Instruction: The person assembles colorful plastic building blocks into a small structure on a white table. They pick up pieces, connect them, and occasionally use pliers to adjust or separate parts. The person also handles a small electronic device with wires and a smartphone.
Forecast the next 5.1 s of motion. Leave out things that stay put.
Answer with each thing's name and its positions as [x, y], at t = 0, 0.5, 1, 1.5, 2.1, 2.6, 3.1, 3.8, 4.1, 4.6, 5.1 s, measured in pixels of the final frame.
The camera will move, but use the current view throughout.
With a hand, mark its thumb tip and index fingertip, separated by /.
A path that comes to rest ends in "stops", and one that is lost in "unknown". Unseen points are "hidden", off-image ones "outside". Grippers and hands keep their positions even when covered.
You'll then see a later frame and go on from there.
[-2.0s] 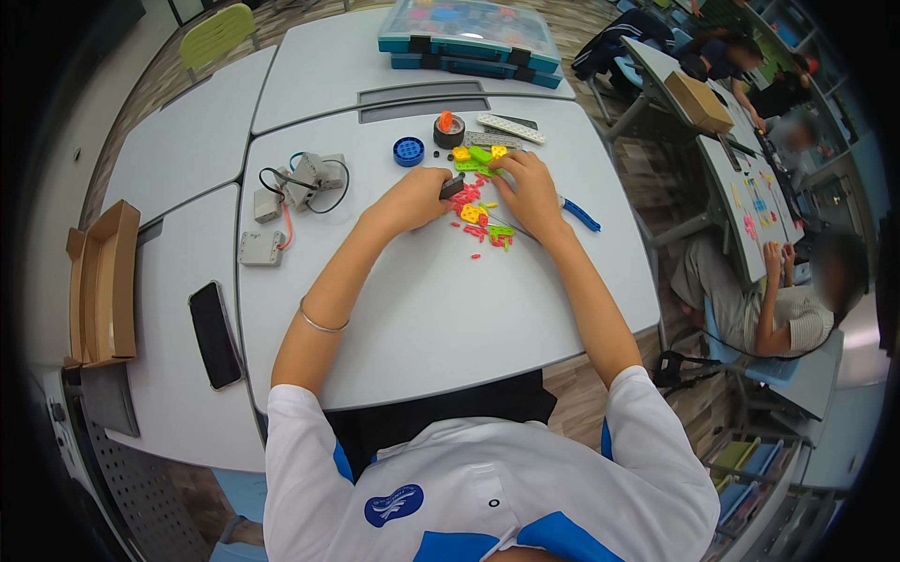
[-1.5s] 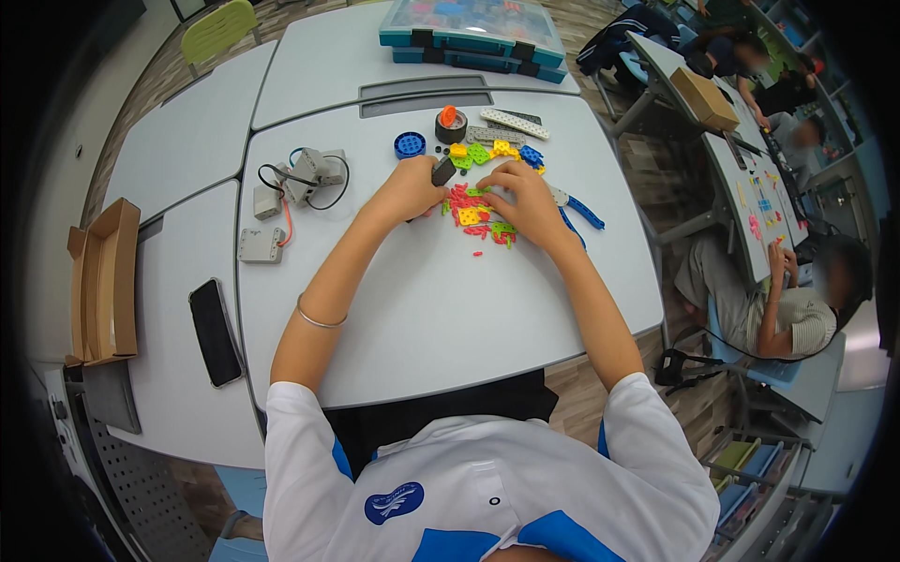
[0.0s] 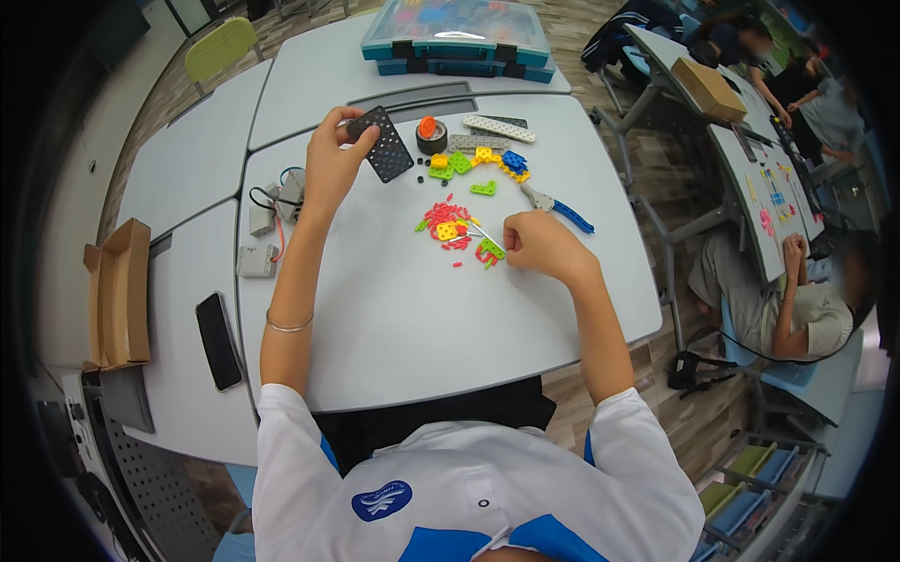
black perforated plate: [381, 143] [492, 88] [486, 93] [501, 125] [506, 119] stops
white perforated beam: [499, 128] [499, 128] [520, 121] [538, 104] [507, 125] [500, 124] [516, 125] stops
blue round wheel hub: [393, 162] [393, 162] [393, 162] [393, 162] [393, 162] [393, 162] [393, 162] [396, 156] [403, 154] [400, 125] [382, 130]
left hand: [376, 127]/[365, 114] [469, 84]/[475, 73] [456, 93]/[467, 84] [465, 112]/[473, 108] [472, 132]/[479, 111] [468, 145]/[470, 98] [424, 157]/[424, 113] [405, 173]/[394, 142] [412, 170]/[397, 146] [415, 135]/[400, 112] [387, 139]/[377, 114]
right hand: [517, 254]/[515, 248] [510, 170]/[515, 166] [545, 143]/[546, 129] [551, 129]/[552, 117] [512, 147]/[511, 117] [515, 147]/[515, 113] [467, 149]/[468, 137] [451, 148]/[454, 115] [426, 151]/[428, 110] [436, 124]/[441, 118] [430, 121]/[434, 116]

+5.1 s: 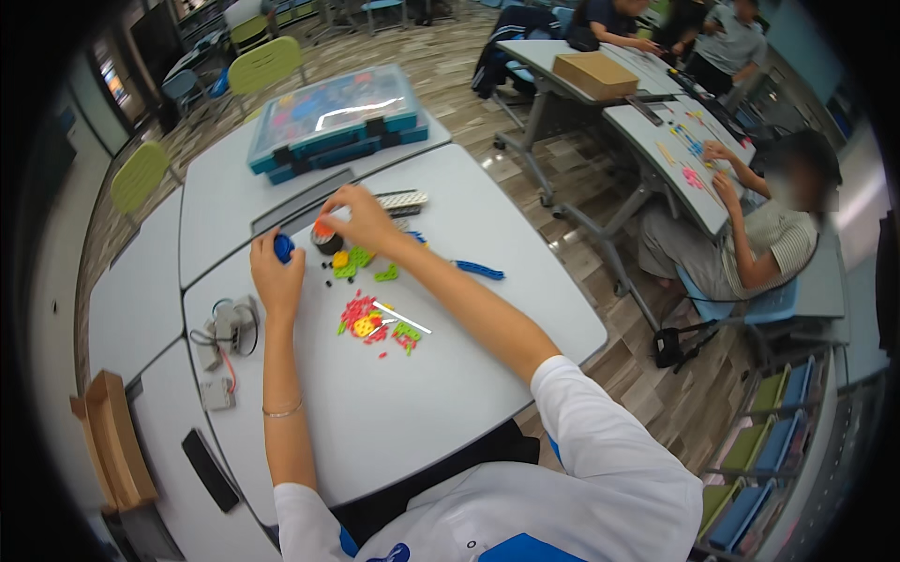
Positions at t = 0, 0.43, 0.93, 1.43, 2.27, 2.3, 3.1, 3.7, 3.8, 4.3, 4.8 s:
blue round wheel hub: [283, 249] [295, 256] [295, 252] hidden hidden hidden hidden hidden hidden [305, 259] [305, 259]
left hand: [294, 251]/[278, 230] [300, 262]/[291, 235] [302, 257]/[289, 227] [319, 261]/[309, 231] unknown
right hand: [324, 223]/[327, 216] [325, 238]/[324, 217] [365, 262]/[368, 210] [379, 258]/[386, 216] [381, 261]/[386, 224] [381, 261]/[386, 225] [383, 254]/[386, 220] [384, 253]/[387, 221] [382, 254]/[386, 220] [348, 331]/[347, 279] [359, 334]/[353, 290]

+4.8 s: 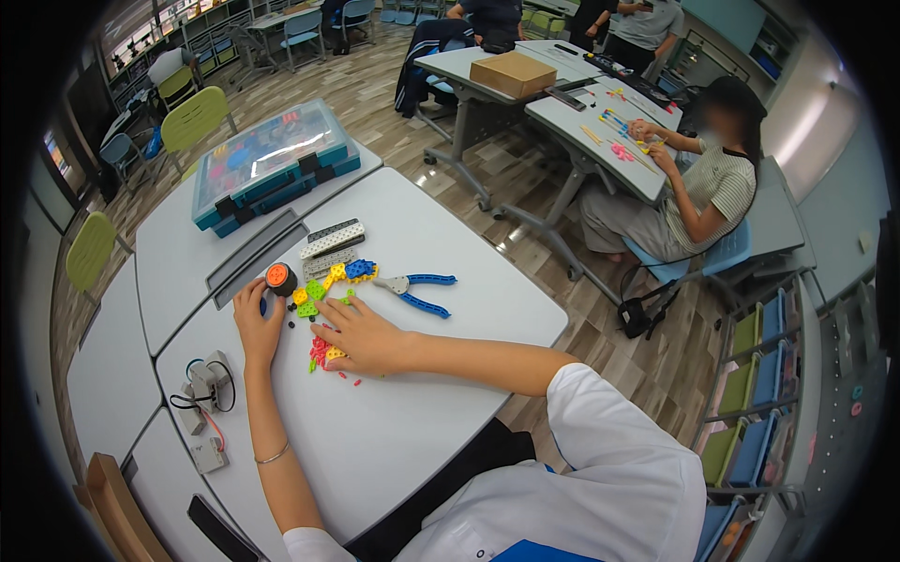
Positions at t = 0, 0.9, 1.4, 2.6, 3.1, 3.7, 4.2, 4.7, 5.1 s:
right hand: [330, 367]/[315, 326] [337, 361]/[329, 343] [337, 360]/[328, 344] [335, 358]/[329, 343] [334, 356]/[330, 343] [334, 347]/[331, 343] stops

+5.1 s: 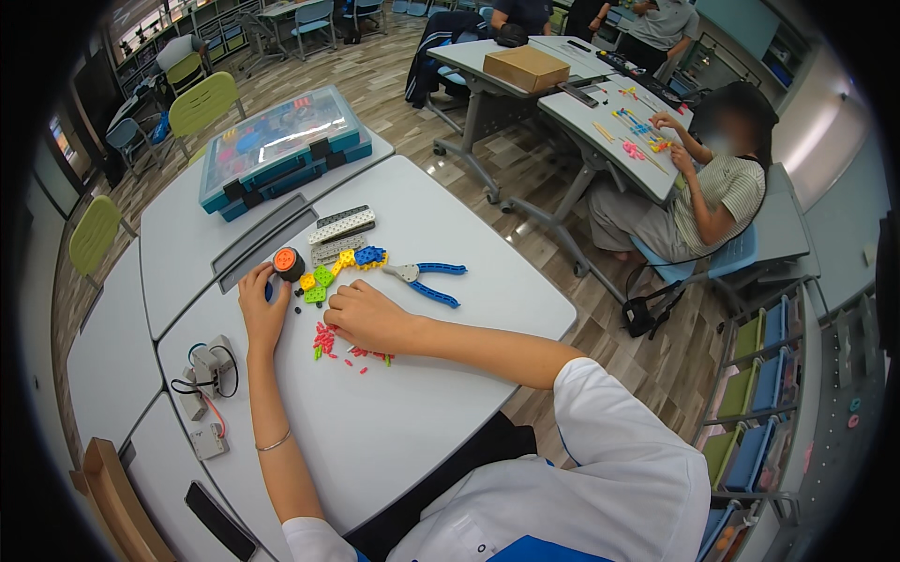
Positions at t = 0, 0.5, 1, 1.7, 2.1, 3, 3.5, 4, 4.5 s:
right hand: [340, 331]/[338, 325] [341, 329]/[338, 327] [345, 326]/[339, 324] [330, 348]/[318, 314] [333, 363]/[321, 331] [332, 365]/[321, 347] [337, 345]/[334, 341] [331, 343]/[325, 332] [339, 347]/[335, 343]

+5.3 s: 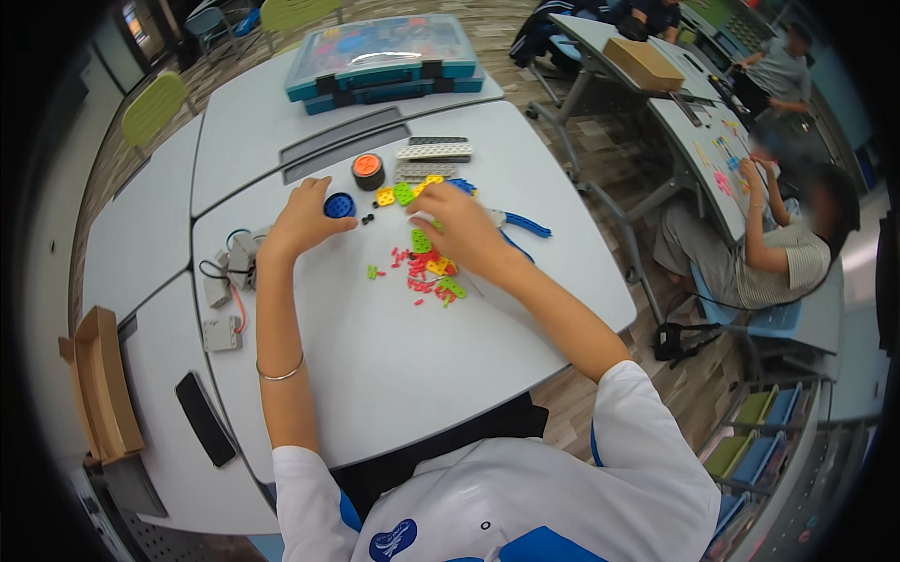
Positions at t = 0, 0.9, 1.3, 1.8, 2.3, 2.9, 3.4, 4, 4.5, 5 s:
green square block: [420, 240] [420, 240] [420, 240] [420, 240] [424, 234] [434, 221] hidden hidden hidden hidden
left hand: [348, 224]/[328, 180] [413, 271]/[400, 241] [409, 268]/[401, 259] [407, 262]/[401, 257] [405, 263]/[404, 258] [390, 259]/[389, 248] [386, 276]/[383, 265] [393, 275]/[387, 267] [387, 269]/[384, 263] [383, 258]/[380, 257]
right hand: [418, 224]/[416, 215] [433, 229]/[433, 221] [434, 225]/[436, 218] [437, 217]/[433, 215] [421, 239]/[420, 230] [436, 214]/[439, 210] [432, 264]/[432, 249] [427, 241]/[430, 229] [433, 234]/[434, 226] [434, 239]/[432, 232]

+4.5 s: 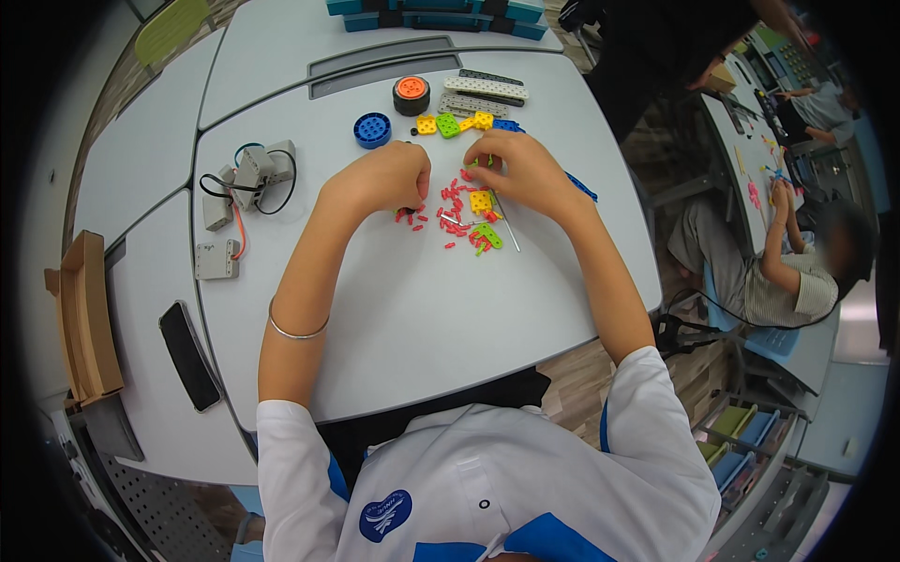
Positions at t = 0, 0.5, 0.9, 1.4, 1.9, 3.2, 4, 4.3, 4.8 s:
yellow square block: [481, 201] [481, 201] [481, 201] [481, 201] [481, 201] [469, 184] [470, 189] [460, 181] [454, 182]
left hand: [413, 205]/[412, 198] [411, 193]/[407, 190] [411, 190]/[407, 188] [411, 188]/[407, 186] [417, 212]/[407, 195] [410, 193]/[405, 192] [412, 194]/[406, 195] [411, 193]/[400, 187] [403, 192]/[396, 188]
right hand: [471, 176]/[473, 167] [471, 181]/[469, 173] [473, 180]/[477, 174] [472, 179]/[479, 171] [471, 178]/[478, 170] [474, 187]/[476, 180] [473, 201]/[479, 190] [465, 197]/[474, 181] [454, 203]/[466, 184]

